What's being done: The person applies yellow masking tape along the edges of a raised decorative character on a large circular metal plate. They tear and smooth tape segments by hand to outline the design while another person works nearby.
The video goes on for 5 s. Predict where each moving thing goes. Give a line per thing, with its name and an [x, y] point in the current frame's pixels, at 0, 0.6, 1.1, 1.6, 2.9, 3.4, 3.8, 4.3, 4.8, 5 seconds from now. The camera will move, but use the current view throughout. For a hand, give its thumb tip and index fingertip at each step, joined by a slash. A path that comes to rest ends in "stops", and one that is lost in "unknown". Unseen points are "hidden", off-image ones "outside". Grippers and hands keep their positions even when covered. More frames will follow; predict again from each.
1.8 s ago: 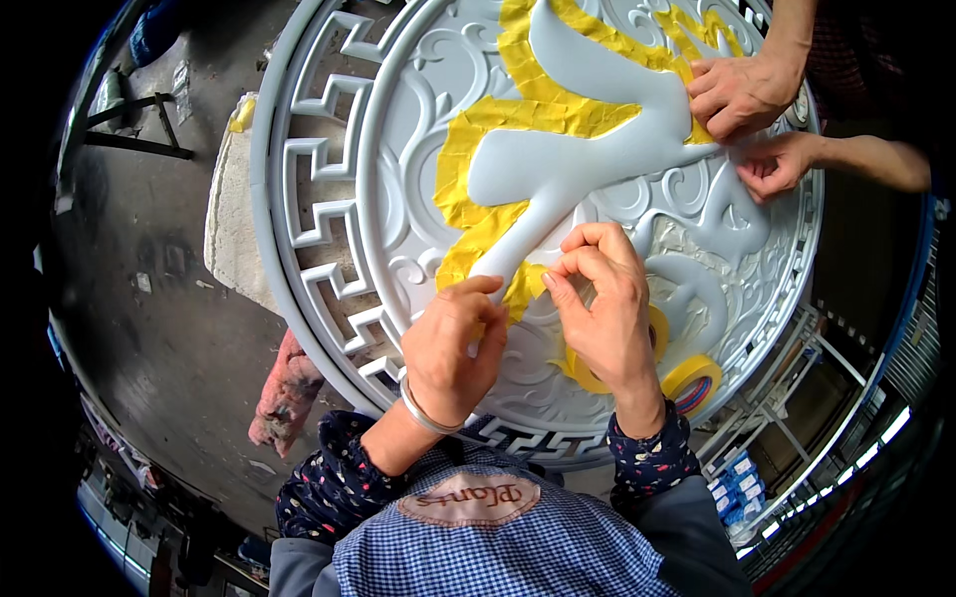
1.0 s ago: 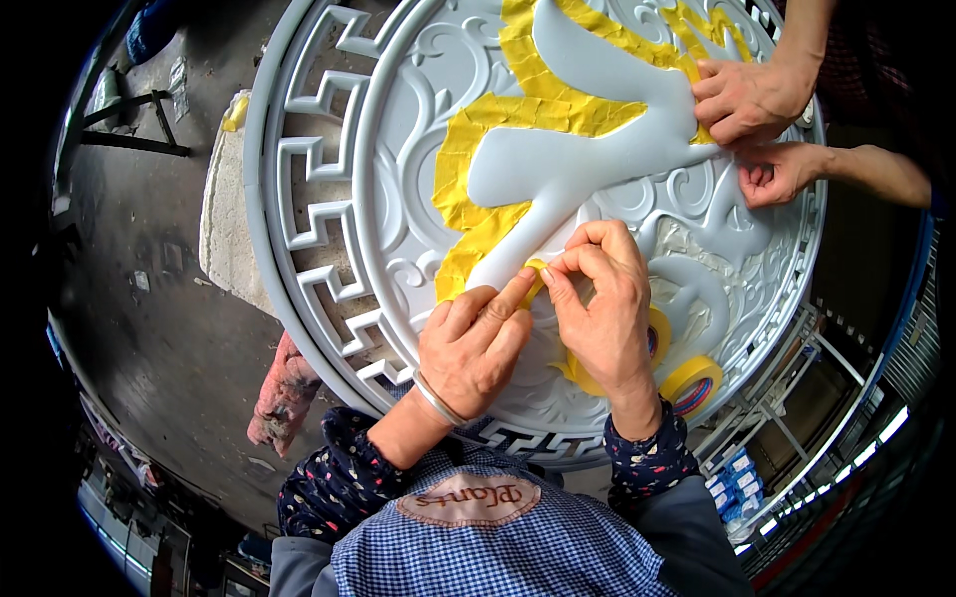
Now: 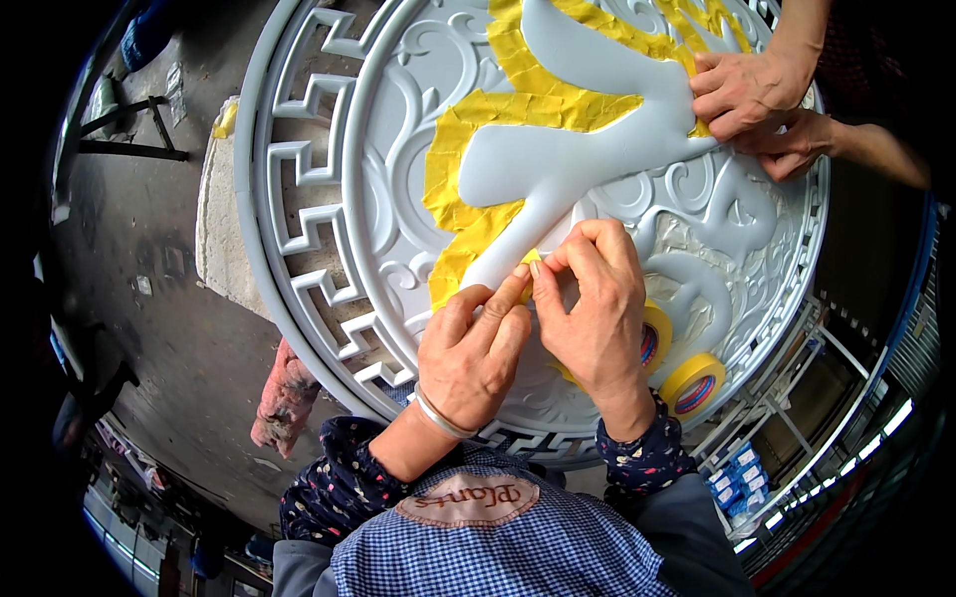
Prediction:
left hand: [512, 329]/[515, 317] [512, 328]/[516, 315] [507, 326]/[514, 311] [510, 324]/[518, 308] [500, 318]/[508, 315] [499, 321]/[507, 315] [496, 319]/[507, 309] [496, 319]/[505, 313] [496, 323]/[504, 315] [494, 319]/[479, 313]
right hand: [539, 270]/[559, 273] [540, 263]/[560, 269] [553, 281]/[537, 253] [572, 299]/[551, 254] [547, 170]/[557, 165] [536, 177]/[533, 174] [537, 177]/[545, 170] [544, 182]/[550, 179] [530, 176]/[535, 170] [581, 186]/[584, 177]

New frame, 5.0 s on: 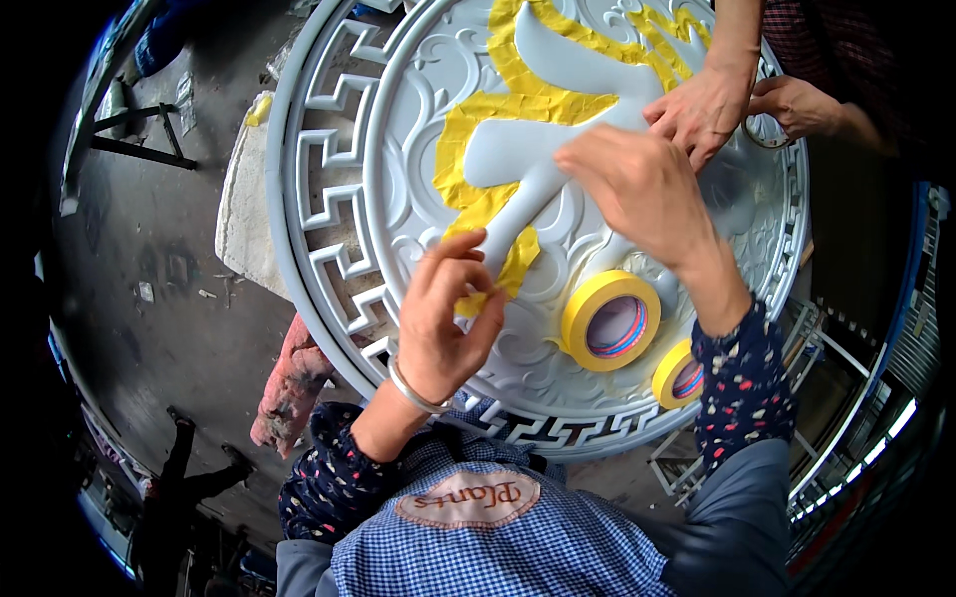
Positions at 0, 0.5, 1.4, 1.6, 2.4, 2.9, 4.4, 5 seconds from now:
yellow tape piece: hidden hidden hidden hidden hidden hidden [596, 289] [563, 291]
left hand: [495, 292]/[482, 282] [500, 195]/[475, 178] [497, 191]/[467, 167] [497, 192]/[470, 164] [489, 249]/[479, 254] [501, 253]/[502, 252] [511, 306]/[535, 254] [552, 308]/[535, 281]
right hand: [568, 169]/[571, 162] [596, 269]/[598, 259] [588, 307]/[593, 293] [583, 306]/[588, 294] [572, 332]/[577, 318] [552, 341]/[556, 328] [601, 296]/[607, 300] [579, 288]/[572, 299]

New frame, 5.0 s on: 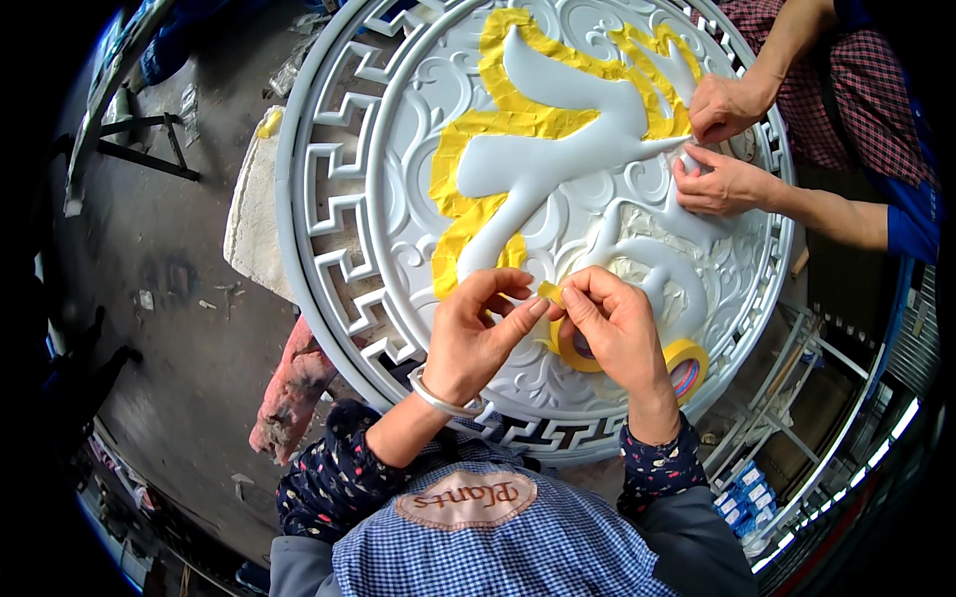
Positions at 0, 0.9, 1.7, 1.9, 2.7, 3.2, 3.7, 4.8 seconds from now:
yellow tape piece: [550, 293] [545, 273] [524, 235] stops
left hand: [539, 308]/[524, 284] [496, 277]/[497, 257] [494, 292]/[522, 249] stops
right hand: [565, 289]/[559, 300] [552, 276]/[562, 273] [533, 248]/[545, 253] [533, 250]/[547, 255] [537, 243]/[550, 253] [535, 243]/[547, 252] [535, 245]/[547, 249] [538, 246]/[556, 245]

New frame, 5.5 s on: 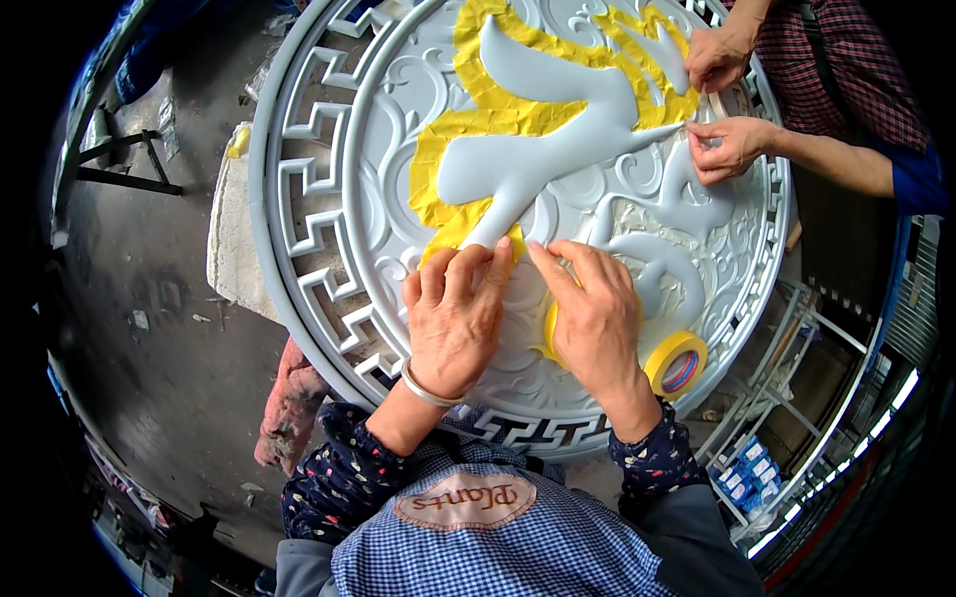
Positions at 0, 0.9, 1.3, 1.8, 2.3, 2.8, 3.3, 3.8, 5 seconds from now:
large yellow masking tape roll: [589, 322] [590, 340] [603, 332] [583, 360] [599, 371] [591, 354] [617, 310] [593, 314] [585, 320]
yellow tape piece: hidden hidden hidden hidden [534, 400] [506, 348] [477, 294] [521, 309] [525, 232]
left hand: [489, 296]/[509, 246] [493, 325]/[512, 282] [517, 366]/[521, 320] [541, 393]/[547, 388] [542, 408]/[537, 376] [535, 394]/[540, 391] [480, 308]/[474, 295] [520, 329]/[515, 295] [492, 292]/[516, 246]
right hand: [555, 289]/[534, 248] [580, 288]/[580, 241] [562, 361]/[579, 305] [562, 389]/[561, 344] [569, 399]/[572, 395] [564, 391]/[556, 379] [590, 358]/[581, 340] [537, 333]/[555, 297] [537, 229]/[552, 224]

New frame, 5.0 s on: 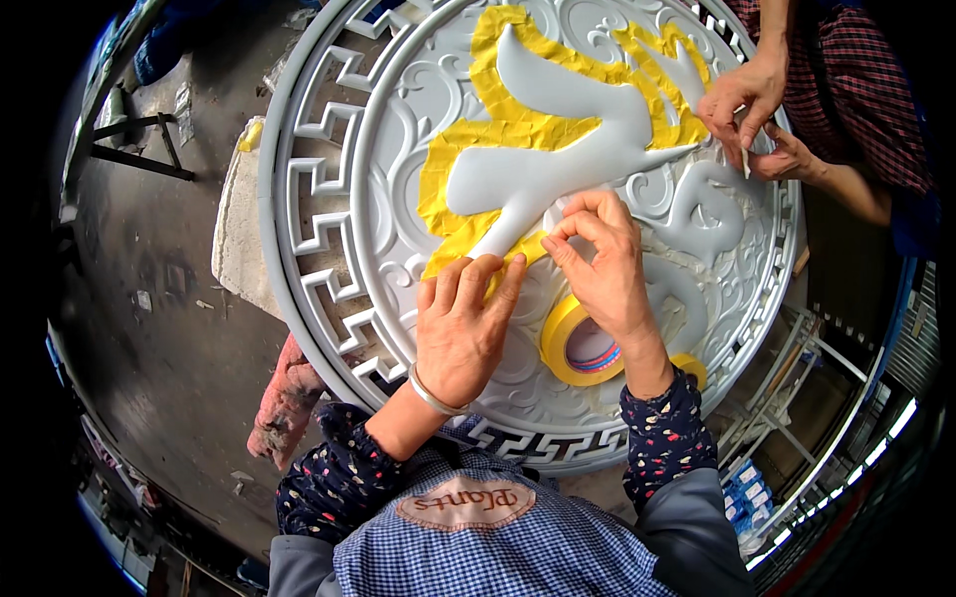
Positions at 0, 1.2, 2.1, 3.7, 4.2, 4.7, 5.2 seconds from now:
large yellow masking tape roll: [587, 339] [587, 339] [587, 339] [592, 336] [613, 352] [600, 366] [613, 343]
left hand: [494, 304]/[522, 260] [500, 298]/[528, 249] [500, 297]/[525, 242] [514, 364]/[535, 329] [535, 411]/[533, 412] [537, 401]/[508, 341] [535, 386]/[532, 376]
right hand: [544, 244]/[560, 240] [544, 235]/[557, 234] [543, 230]/[561, 233] [559, 379]/[571, 317] [572, 390]/[571, 355] [567, 391]/[572, 386] [569, 406]/[558, 399]

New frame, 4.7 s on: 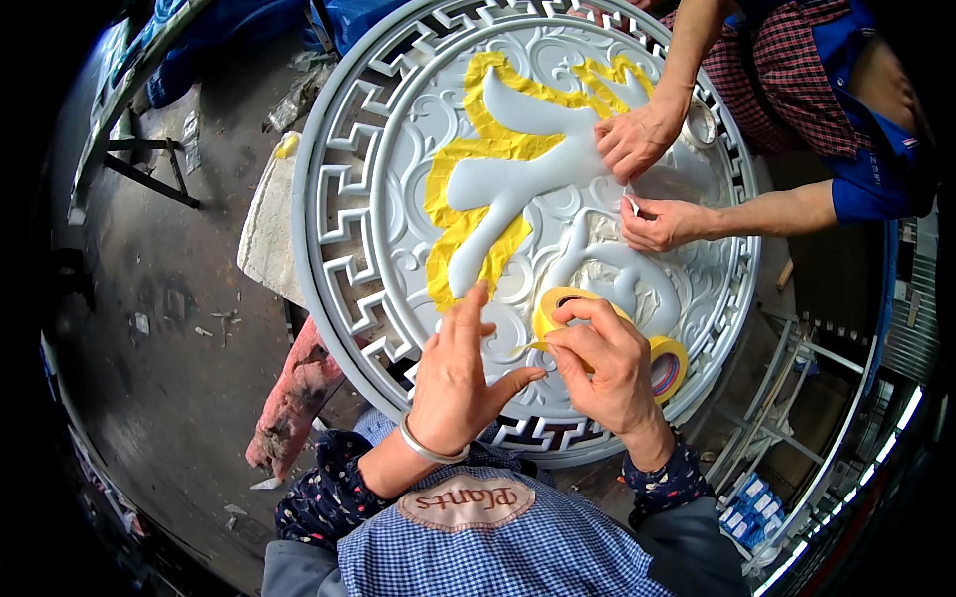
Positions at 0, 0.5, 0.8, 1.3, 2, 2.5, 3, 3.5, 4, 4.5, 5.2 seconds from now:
large yellow masking tape roll: [580, 327] [589, 309] [590, 313] [574, 309] stops
yellow tape piece: [533, 346] [537, 347] [487, 293] [512, 299] [533, 244] [530, 225] stops
left hand: [528, 363]/[499, 303] [524, 345]/[521, 336] [487, 297]/[486, 286] [511, 303]/[499, 244] [489, 278]/[507, 241] [497, 277]/[524, 233] stops
right hand: [553, 346]/[555, 338] [555, 362]/[545, 349] [566, 355]/[551, 334] [537, 322]/[548, 286] [547, 231]/[556, 229] [541, 218]/[549, 213] [541, 218]/[549, 212] [540, 215]/[548, 211] [539, 214]/[549, 211] [538, 217]/[552, 211] [558, 223]/[544, 199]

